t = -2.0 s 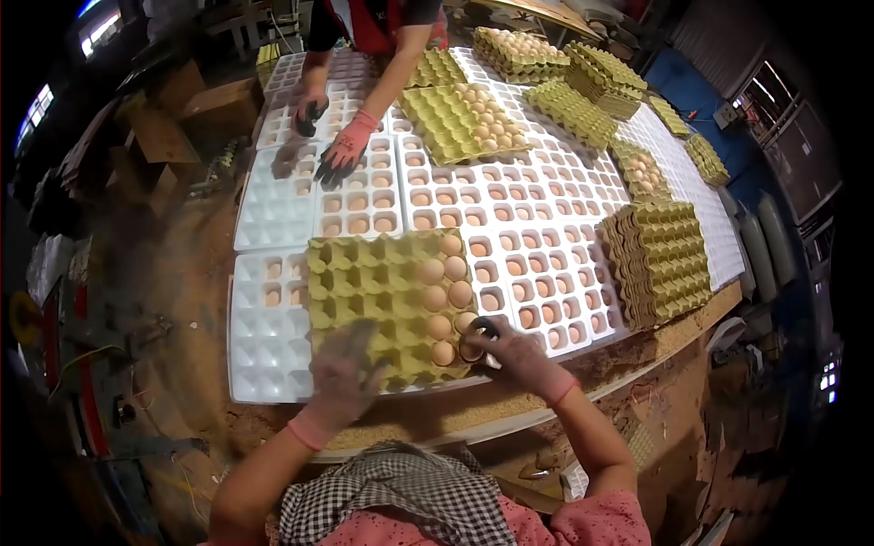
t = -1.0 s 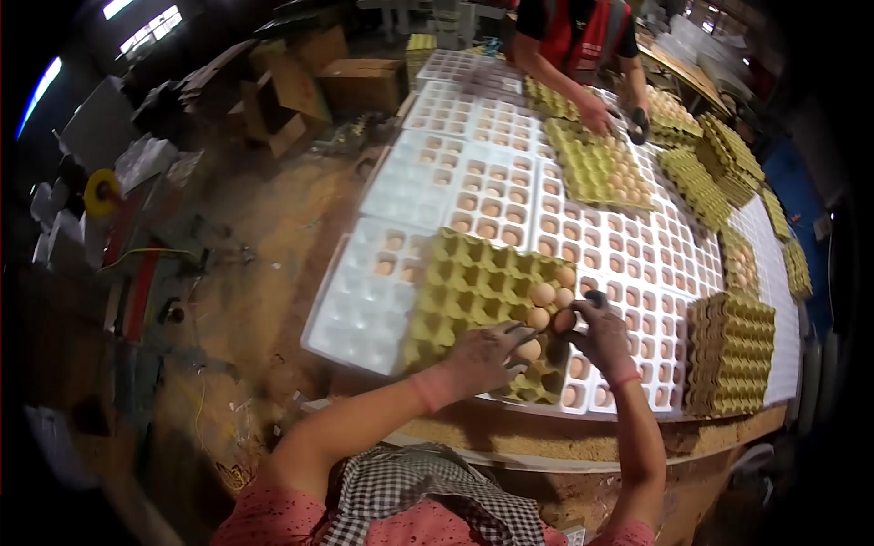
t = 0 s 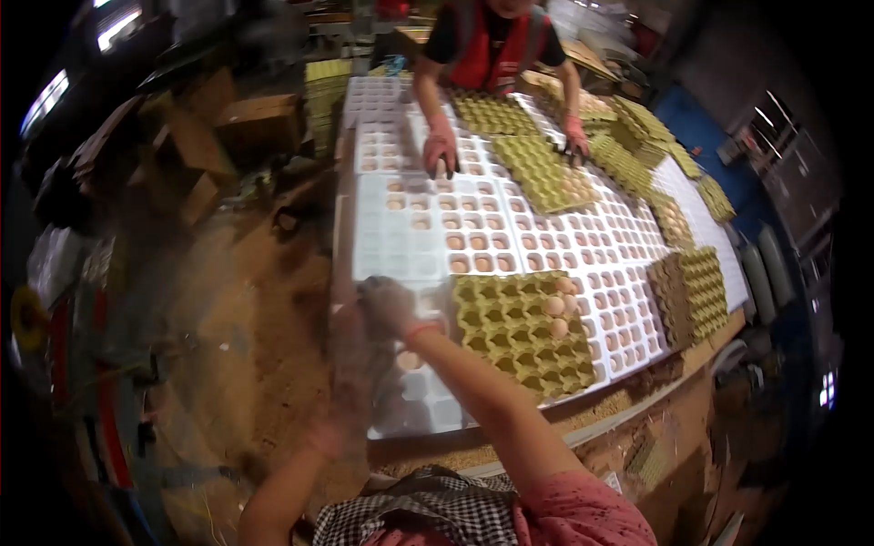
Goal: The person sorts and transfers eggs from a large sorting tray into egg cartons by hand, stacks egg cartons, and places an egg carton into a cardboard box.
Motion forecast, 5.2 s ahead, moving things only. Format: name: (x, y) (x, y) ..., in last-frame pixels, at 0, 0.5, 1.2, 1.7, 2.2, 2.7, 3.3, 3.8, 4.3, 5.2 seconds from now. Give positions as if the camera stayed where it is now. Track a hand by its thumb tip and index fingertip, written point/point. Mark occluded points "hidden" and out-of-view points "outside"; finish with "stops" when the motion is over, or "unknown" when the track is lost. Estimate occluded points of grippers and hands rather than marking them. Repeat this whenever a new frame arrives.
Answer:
green pulp egg tray: (522, 334) (522, 334) (522, 334) (522, 334) (522, 334) (522, 334) (538, 319) (723, 253) (712, 279) (711, 288)
brown egg: (554, 306) (554, 306) (516, 286) (348, 408) hidden hidden hidden hidden hidden hidden
brown egg: (569, 303) (569, 303) (597, 267) (515, 290) hidden hidden hidden hidden hidden hidden
brown egg: (565, 285) (565, 285) (565, 285) (511, 325) hidden hidden hidden hidden hidden hidden
left hand: (398, 398)/(400, 357) (479, 394)/(483, 355) (522, 290)/(514, 267) (351, 417)/(335, 401) (367, 414)/(345, 391) (392, 404)/(367, 377) (492, 343)/(482, 332) (593, 353)/(595, 309) (461, 422)/(451, 399) (489, 420)/(471, 390)
right hand: (359, 298)/(361, 282) (564, 339)/(558, 321) (607, 277)/(602, 257) (524, 329)/(518, 310) (439, 373)/(425, 373) (485, 391)/(479, 359) (593, 324)/(616, 286) (714, 313)/(715, 301) (705, 312)/(700, 294) (592, 217)/(594, 216)

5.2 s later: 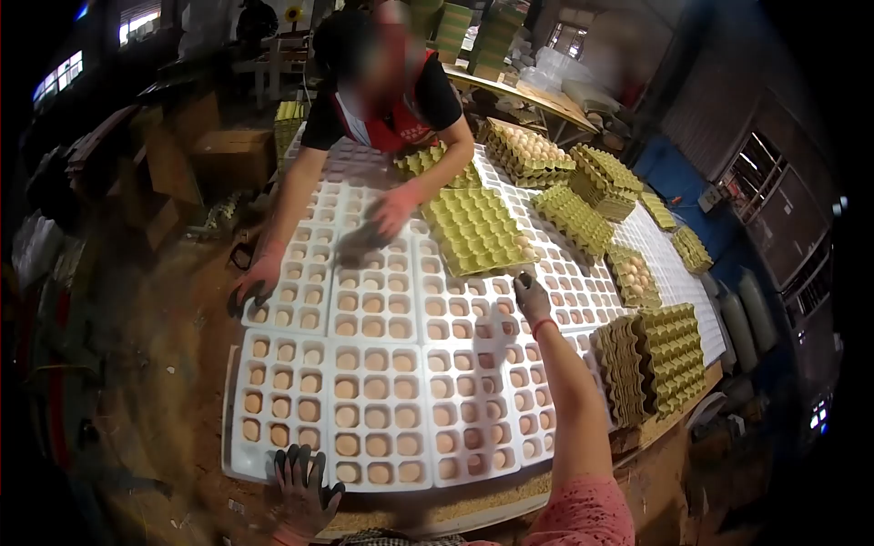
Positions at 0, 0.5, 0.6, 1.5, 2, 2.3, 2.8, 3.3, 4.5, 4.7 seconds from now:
green pulp egg tray: (477, 229) (477, 229) (477, 229) (477, 229) (477, 229) (476, 227) (545, 387) (679, 343) (605, 309) (606, 324)
stack of green egg trays: (650, 366) (650, 366) (650, 366) (650, 366) (650, 366) (650, 366) (650, 366) (650, 366) (610, 323) (606, 333)
left hand: (341, 492)/(319, 458) (363, 490)/(339, 461) (357, 492)/(333, 464) (383, 517)/(371, 496) (343, 495)/(313, 463) (347, 463)/(313, 434) (470, 441)/(481, 415) (685, 371)/(681, 348) (620, 393)/(608, 387) (607, 384)/(585, 381)
right hand: (514, 279)/(520, 278) (533, 239)/(533, 239) (545, 225)/(539, 226) (242, 464)/(234, 451) (351, 315)/(365, 281) (445, 268)/(464, 249) (619, 455)/(617, 450) (711, 382)/(710, 371) (651, 335)/(646, 320) (650, 335)/(649, 322)

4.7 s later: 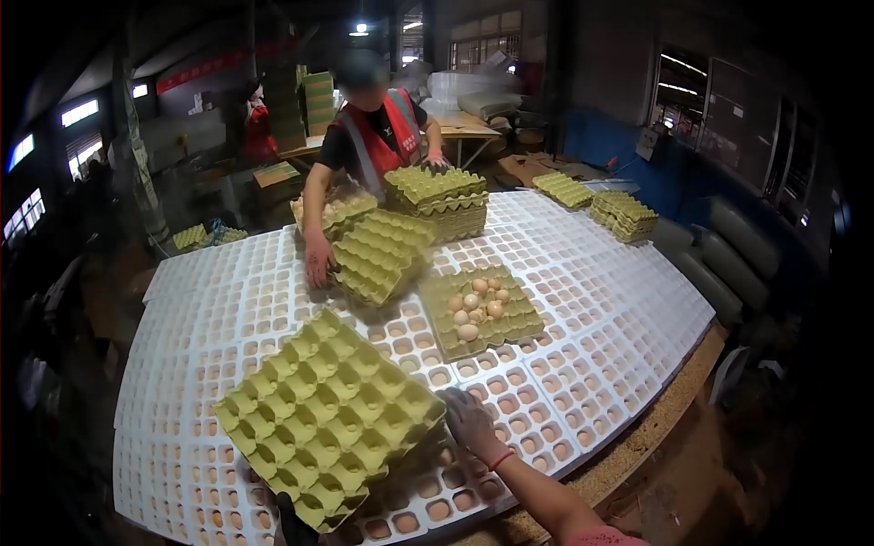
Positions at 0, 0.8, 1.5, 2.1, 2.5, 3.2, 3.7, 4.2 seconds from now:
green pulp egg tray: (329, 414) (411, 136) (457, 128) (449, 132) (430, 122) (425, 109) hidden hidden
stack of green egg trays: (335, 426) (428, 147) (464, 141) (455, 150) (440, 143) (435, 134) (444, 172) (468, 152)
left hand: (286, 495)/(300, 485) (423, 256)/(416, 240) (492, 181)/(483, 193) (498, 169)/(476, 170) (487, 157)/(471, 157) (479, 135)/(473, 143) (460, 159)/(444, 168) (436, 239)/(426, 224)
right hand: (448, 410)/(445, 390) (481, 225)/(488, 199) (494, 189)/(504, 165) (502, 176)/(505, 159) (487, 165)/(484, 152) (488, 143)/(476, 143) (465, 186)/(464, 170) (523, 294)/(530, 284)

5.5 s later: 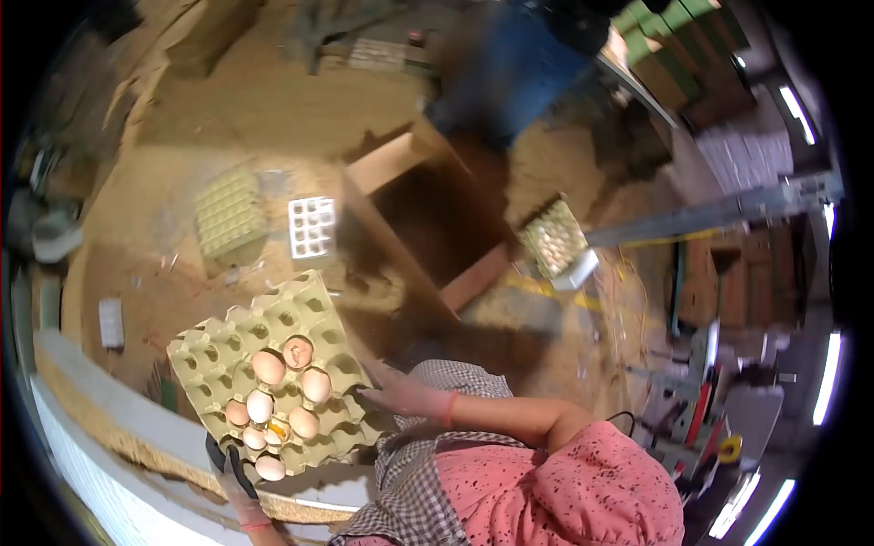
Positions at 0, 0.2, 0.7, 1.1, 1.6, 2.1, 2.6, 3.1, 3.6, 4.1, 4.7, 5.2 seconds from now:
pulp tray with cracked eggs: (276, 378) (309, 349) (605, 330) (586, 318) (506, 312) (505, 309) hidden hidden hidden hidden hidden hidden
small white foam tray: (111, 324) (111, 324) (111, 324) (111, 324) (111, 324) (111, 324) (111, 324) (111, 324) (111, 324) (111, 324) (111, 324) (82, 356)
left hand: (229, 446)/(210, 425) (220, 429)/(199, 395) (565, 333)/(556, 301) (545, 327)/(536, 320) (470, 323)/(465, 328) (478, 334)/(473, 335) (340, 488)/(332, 476) (109, 436)/(113, 426) unknown
right hand: (357, 386)/(355, 347) (431, 381)/(407, 347) (621, 380)/(616, 367) (619, 325)/(615, 320) (530, 325)/(530, 322) (534, 317)/(531, 318) (497, 322)/(493, 325) (226, 241)/(230, 245) (42, 276)/(44, 279) (84, 212)/(89, 212) (32, 310)/(35, 308) (74, 347)/(75, 345)

